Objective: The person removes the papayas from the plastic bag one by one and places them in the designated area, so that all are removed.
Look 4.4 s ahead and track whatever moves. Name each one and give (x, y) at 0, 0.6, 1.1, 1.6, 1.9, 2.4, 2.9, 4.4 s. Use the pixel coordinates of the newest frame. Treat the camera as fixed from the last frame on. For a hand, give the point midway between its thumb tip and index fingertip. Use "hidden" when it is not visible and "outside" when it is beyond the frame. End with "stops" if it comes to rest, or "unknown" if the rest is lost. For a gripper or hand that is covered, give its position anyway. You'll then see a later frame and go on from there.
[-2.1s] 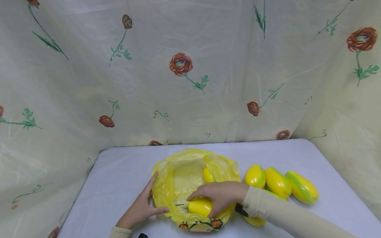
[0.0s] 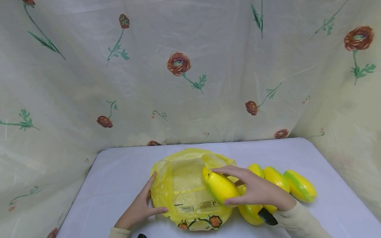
yellow-green papaya: (224, 189) (235, 188) (250, 188) (271, 191) (281, 195) (297, 199) (307, 207) (308, 219)
right hand: (220, 181) (231, 178) (245, 178) (266, 182) (275, 185) (290, 188) (298, 195) (296, 203)

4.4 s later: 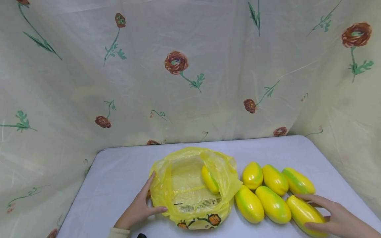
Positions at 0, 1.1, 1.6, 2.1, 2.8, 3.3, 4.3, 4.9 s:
yellow-green papaya: (211, 179) (211, 179) (211, 179) (211, 179) (211, 179) (211, 178) (208, 175) (203, 176)
right hand: (295, 200) (292, 189) (265, 170) (235, 166) (204, 174) (205, 171) (205, 169) (202, 172)

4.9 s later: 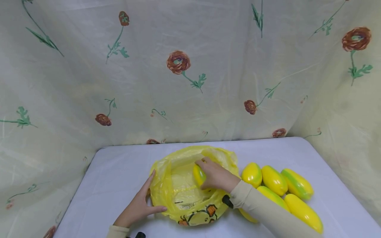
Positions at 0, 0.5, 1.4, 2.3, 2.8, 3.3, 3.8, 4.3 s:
yellow-green papaya: (203, 176) (202, 177) (201, 176) (218, 189) (229, 205) (239, 218) (241, 224) (240, 225)
right hand: (202, 171) (200, 172) (200, 170) (217, 183) (227, 200) (232, 215) (231, 224) (230, 223)

